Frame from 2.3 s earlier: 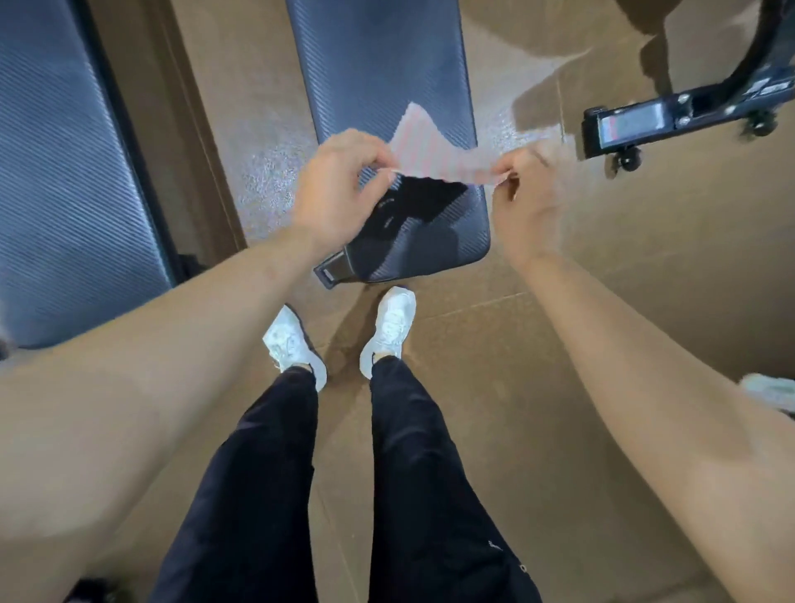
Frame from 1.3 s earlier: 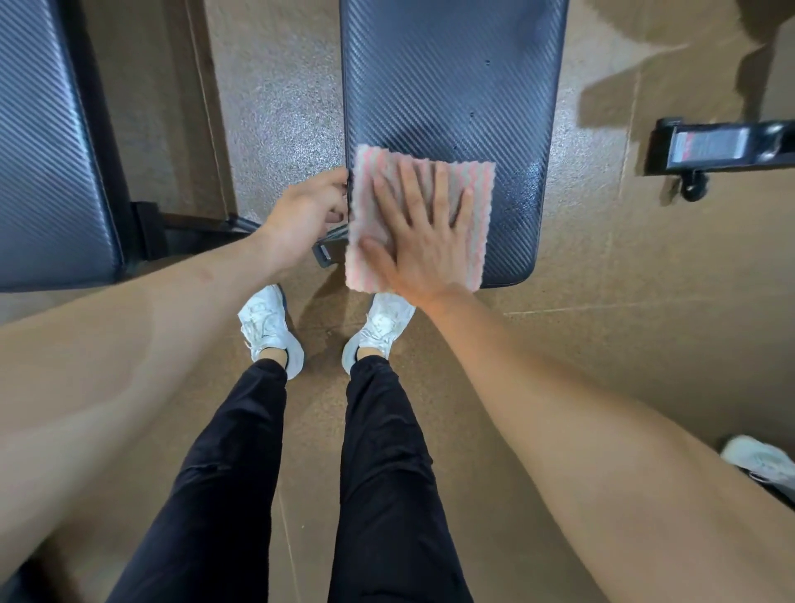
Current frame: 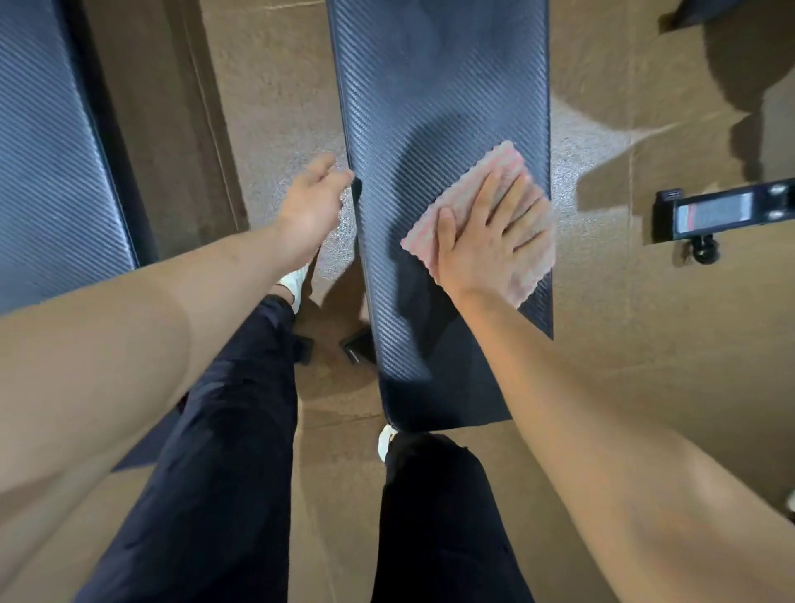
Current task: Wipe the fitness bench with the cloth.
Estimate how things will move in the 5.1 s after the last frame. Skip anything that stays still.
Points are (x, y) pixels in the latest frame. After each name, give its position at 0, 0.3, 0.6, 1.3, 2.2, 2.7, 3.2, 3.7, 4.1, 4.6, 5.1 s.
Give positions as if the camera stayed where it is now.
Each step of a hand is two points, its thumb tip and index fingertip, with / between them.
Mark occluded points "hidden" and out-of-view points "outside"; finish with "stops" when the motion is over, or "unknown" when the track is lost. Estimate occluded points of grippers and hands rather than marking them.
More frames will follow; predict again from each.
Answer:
pink striped cloth: (482, 224) (424, 212) (488, 131) (463, 109) outside outside outside outside outside outside outside
left hand: (347, 176)/(332, 157) (341, 118)/(361, 132) (332, 125)/(349, 128) (308, 116)/(346, 127) outside outside outside outside outside outside outside
right hand: (448, 209)/(504, 181) (364, 221)/(388, 164) (459, 125)/(498, 75) (413, 118)/(464, 77) (362, 6)/outside outside (395, 15)/outside outside outside outside outside

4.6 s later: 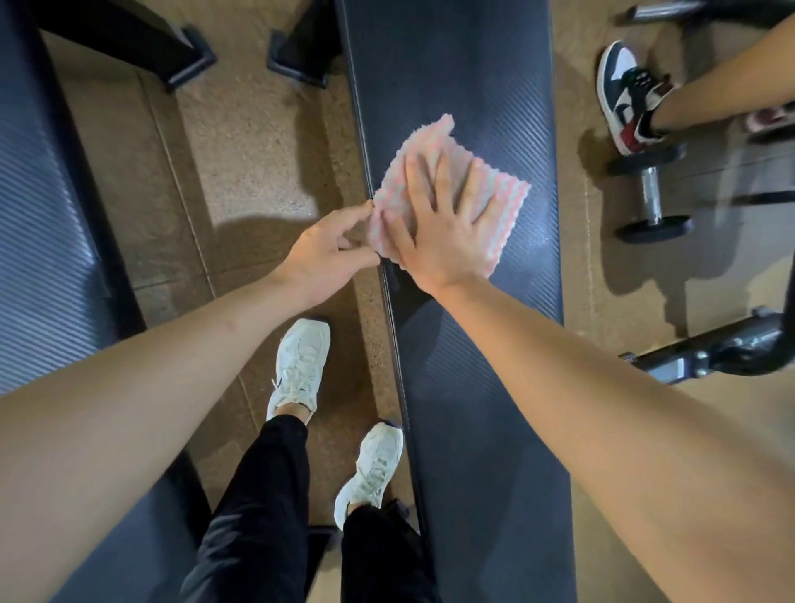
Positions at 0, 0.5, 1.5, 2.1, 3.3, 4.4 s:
pink striped cloth: (447, 201) (504, 165) outside outside outside outside
left hand: (377, 255)/(382, 213) (376, 252)/(376, 197) outside outside outside outside
right hand: (392, 208)/(420, 156) (487, 143)/(522, 111) outside outside outside (455, 175)/(512, 131)

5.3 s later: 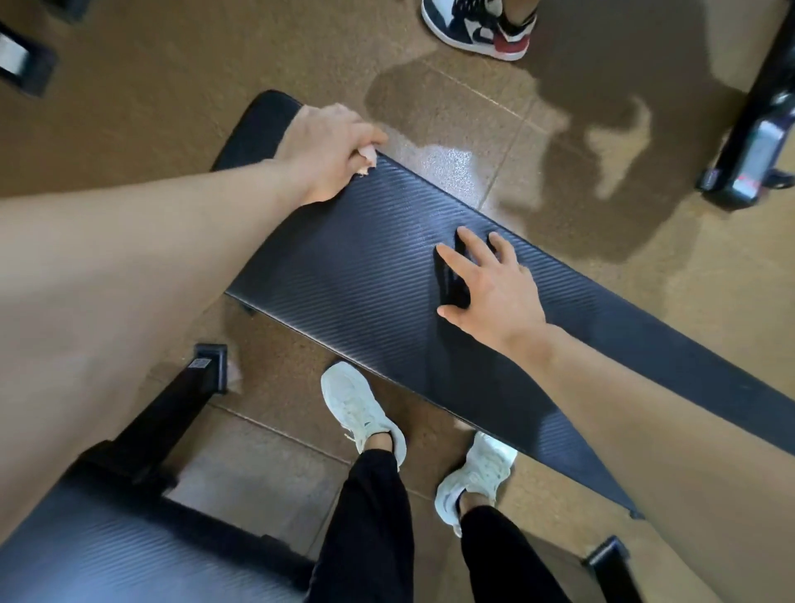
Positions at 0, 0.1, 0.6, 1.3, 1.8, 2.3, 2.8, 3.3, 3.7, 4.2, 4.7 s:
pink striped cloth: (365, 157) (380, 170) (504, 246) (637, 326) (702, 353) (762, 387) outside outside outside outside outside
left hand: (367, 151)/(380, 136) (381, 165)/(398, 149) (492, 243)/(508, 239) (641, 325)/(647, 307) (695, 362)/(695, 353) (762, 392)/(758, 381) outside/(793, 406) outside outside outside outside
right hand: (439, 306)/(443, 241) (459, 297)/(465, 241) (596, 369)/(652, 337) (719, 448)/(772, 440) (723, 478)/(759, 452) (779, 516)/outside outside outside outside outside outside

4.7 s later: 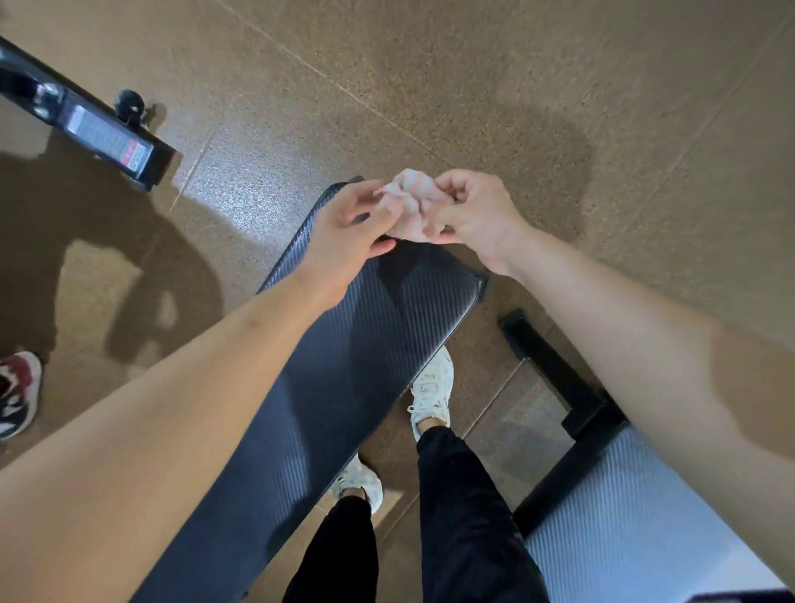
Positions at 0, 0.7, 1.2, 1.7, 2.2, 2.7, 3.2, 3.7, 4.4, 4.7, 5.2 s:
pink striped cloth: (412, 205) (407, 212) (480, 315) (410, 395) (397, 412) (404, 413) (329, 504) (306, 525) outside outside outside
left hand: (400, 208)/(395, 194) (343, 347)/(320, 285) (344, 346)/(322, 288) (354, 463)/(356, 440) (387, 437)/(397, 433) (389, 424)/(399, 414) (320, 507)/(319, 506) (273, 563)/(302, 529) outside outside outside
right hand: (426, 217)/(427, 206) (416, 220)/(437, 215) (469, 320)/(473, 328) (391, 405)/(405, 394) (399, 415)/(406, 413) (425, 384)/(427, 388) (329, 480)/(286, 472) (230, 539)/(206, 543) (245, 564)/(225, 547) outside outside

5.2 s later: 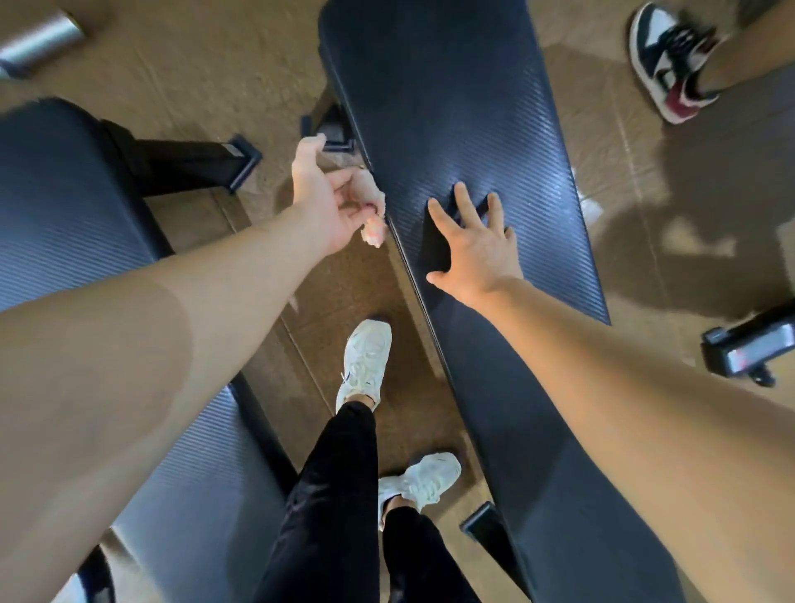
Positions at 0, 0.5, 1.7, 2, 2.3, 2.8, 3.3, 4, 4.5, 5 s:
pink striped cloth: (368, 204) (310, 60) outside outside outside outside outside outside outside outside
left hand: (329, 141)/(373, 174) (227, 26)/(288, 38) outside outside outside outside outside outside outside outside
right hand: (430, 273)/(438, 196) (430, 271)/(438, 198) outside outside outside outside outside outside outside outside

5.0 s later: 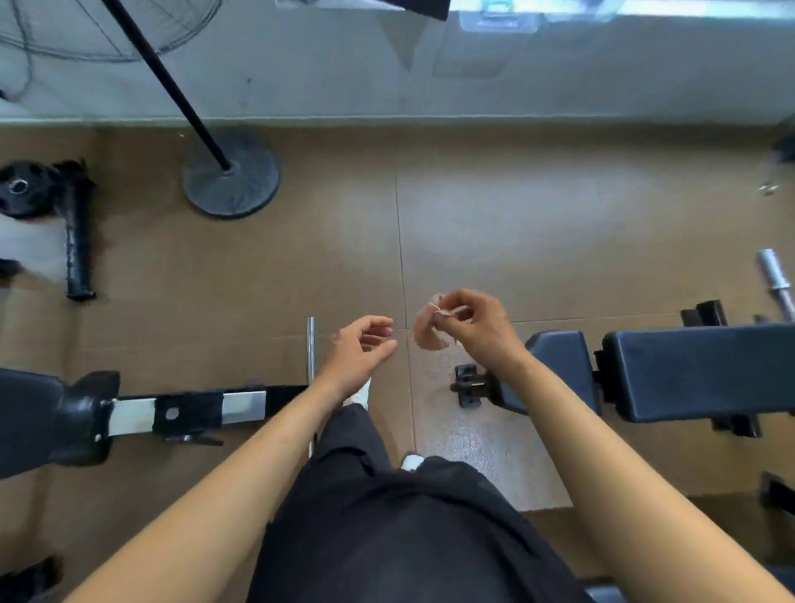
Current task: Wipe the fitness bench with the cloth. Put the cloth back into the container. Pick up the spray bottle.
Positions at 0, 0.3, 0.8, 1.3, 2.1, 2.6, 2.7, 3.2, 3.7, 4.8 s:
pink striped cloth: (432, 324) (424, 218) (494, 93) outside outside outside outside outside outside hidden
left hand: (392, 345)/(392, 326) (415, 254)/(411, 223) (464, 93)/(466, 85) outside outside outside outside outside outside outside
right hand: (432, 312)/(438, 313) (449, 191)/(450, 194) (543, 93)/(542, 92) (569, 15)/(574, 8) outside outside outside outside outside outside

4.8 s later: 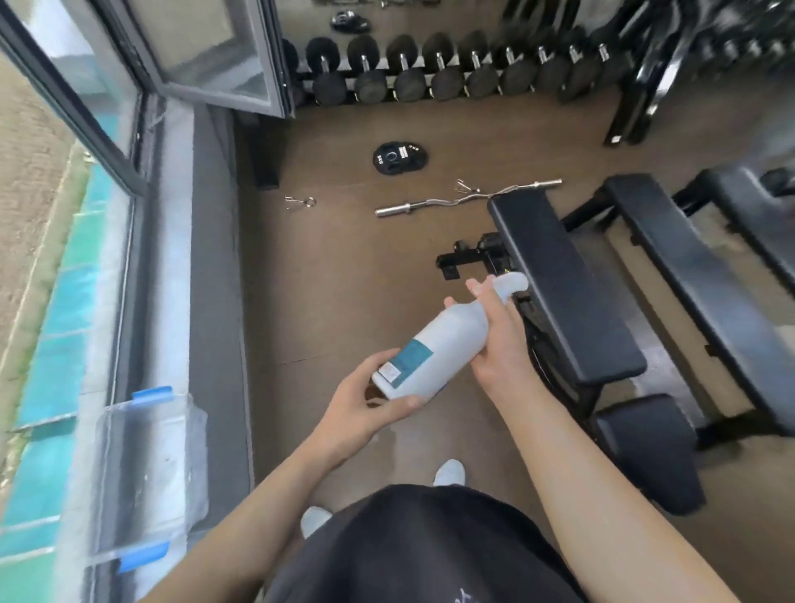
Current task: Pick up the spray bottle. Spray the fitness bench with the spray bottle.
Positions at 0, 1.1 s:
white spray bottle with teal label: (441, 346) (597, 348)
left hand: (420, 402)/(409, 357) (598, 346)/(603, 329)
right hand: (476, 284)/(481, 279) (661, 311)/(655, 317)

